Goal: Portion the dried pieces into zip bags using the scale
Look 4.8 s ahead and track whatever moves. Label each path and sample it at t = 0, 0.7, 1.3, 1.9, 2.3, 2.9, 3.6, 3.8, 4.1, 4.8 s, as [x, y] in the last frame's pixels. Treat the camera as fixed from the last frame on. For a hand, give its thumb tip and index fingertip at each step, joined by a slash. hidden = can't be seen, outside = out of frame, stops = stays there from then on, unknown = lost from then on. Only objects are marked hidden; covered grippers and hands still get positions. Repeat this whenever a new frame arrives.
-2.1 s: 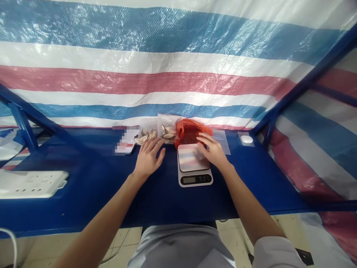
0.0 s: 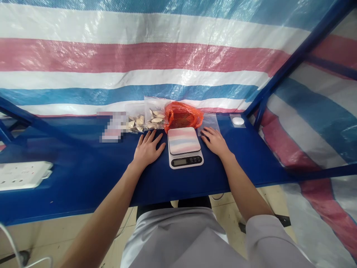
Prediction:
clear zip bag for pale dried slices: [155, 111] [155, 111] [155, 111] [155, 111] [155, 109] [156, 107] [173, 126] [171, 126] [172, 126] [172, 132]
left hand: [164, 143]/[162, 133] [164, 137]/[163, 130] [161, 124]/[165, 116] [160, 119]/[163, 118] [155, 120]/[161, 118] [162, 117]/[160, 112] [166, 129]/[162, 125] [162, 129]/[154, 120] [171, 128]/[171, 123] [179, 117]/[176, 125]
right hand: [202, 136]/[200, 132] [202, 136]/[199, 132] [201, 136]/[197, 132] [201, 136]/[197, 132] [201, 136]/[197, 132] [197, 130]/[191, 125] [186, 122]/[185, 119] [185, 122]/[185, 120] [182, 122]/[181, 119] [179, 126]/[176, 127]

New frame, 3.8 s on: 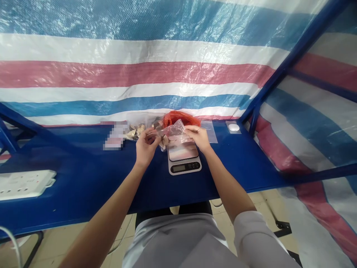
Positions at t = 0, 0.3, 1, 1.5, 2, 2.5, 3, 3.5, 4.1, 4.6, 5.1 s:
clear zip bag for pale dried slices: [171, 134] [171, 134] [172, 140] [172, 141] stops
left hand: [162, 137]/[155, 130] [170, 137]/[170, 132] [178, 126]/[175, 134] [178, 131]/[175, 136] [180, 135]/[178, 137] [179, 136]/[176, 138] [180, 136]/[178, 141] [179, 137]/[177, 141] [179, 137]/[176, 141] [179, 138]/[178, 142] [178, 138]/[175, 143]
right hand: [184, 131]/[183, 128] [181, 130]/[180, 128] [178, 135]/[176, 135] [176, 137]/[175, 135] [176, 138]/[176, 138] [178, 138]/[179, 138] stops

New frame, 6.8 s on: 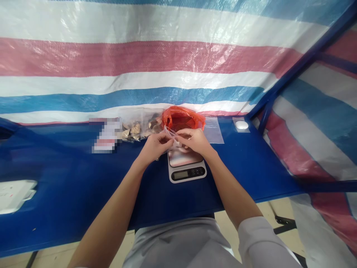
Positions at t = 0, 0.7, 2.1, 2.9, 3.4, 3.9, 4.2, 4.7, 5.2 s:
clear zip bag for pale dried slices: [173, 141] [169, 144] [173, 135] [174, 111] [172, 112] [174, 111] [174, 109] [175, 112] [175, 112]
left hand: [175, 141]/[172, 145] [174, 134]/[171, 138] [171, 146]/[171, 136] [164, 118]/[165, 117] unknown
right hand: [177, 138]/[176, 139] [176, 134]/[174, 136] [182, 125]/[183, 133] [184, 103]/[182, 104] [182, 107]/[181, 110] [186, 109]/[184, 112] [185, 112]/[183, 114] [185, 116]/[184, 118] [185, 115]/[183, 117]

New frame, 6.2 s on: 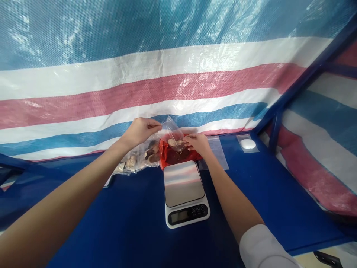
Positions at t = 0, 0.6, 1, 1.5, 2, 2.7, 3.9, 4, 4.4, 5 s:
left hand: [162, 128]/[162, 129] [164, 129]/[165, 129] [163, 128]/[165, 130] [166, 128]/[166, 129] [166, 129]/[167, 131] [168, 129]/[168, 131] [169, 130]/[167, 131] [168, 129]/[167, 130] [167, 125]/[165, 128] [166, 136]/[164, 138]

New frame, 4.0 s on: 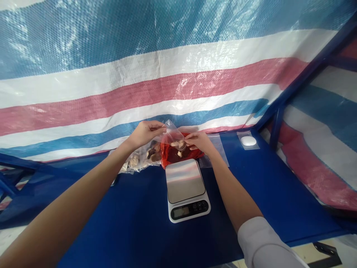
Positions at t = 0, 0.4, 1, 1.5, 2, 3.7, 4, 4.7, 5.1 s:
left hand: [169, 130]/[168, 130] [167, 125]/[166, 128] [167, 136]/[165, 138] [166, 131]/[165, 135] unknown

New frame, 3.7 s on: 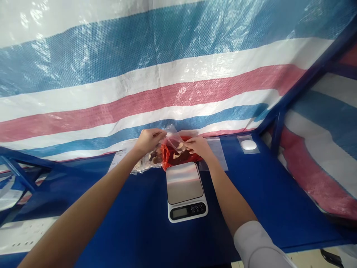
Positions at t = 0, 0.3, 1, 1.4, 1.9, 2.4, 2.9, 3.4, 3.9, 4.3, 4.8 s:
clear zip bag for pale dried slices: [174, 138] [174, 139] [171, 136] [170, 136] [170, 137] [171, 148] [170, 168] [169, 168] [181, 168] [209, 158] [216, 152]
left hand: [166, 134]/[165, 139] [171, 134]/[167, 139] [165, 131]/[165, 136] [164, 133]/[164, 136] [162, 134]/[162, 138] [162, 144]/[163, 147] [165, 162]/[166, 158] [169, 165]/[171, 163] [177, 165]/[178, 161] [187, 165]/[189, 163] [216, 178]/[215, 174]
right hand: [183, 144]/[183, 146] [181, 142]/[181, 143] [183, 141]/[183, 138] [181, 141]/[182, 140] [184, 142]/[184, 142] [185, 152]/[186, 150] [183, 161]/[184, 160] [187, 157]/[188, 152] [190, 156]/[191, 154] [217, 146]/[219, 146] [221, 139]/[221, 140]

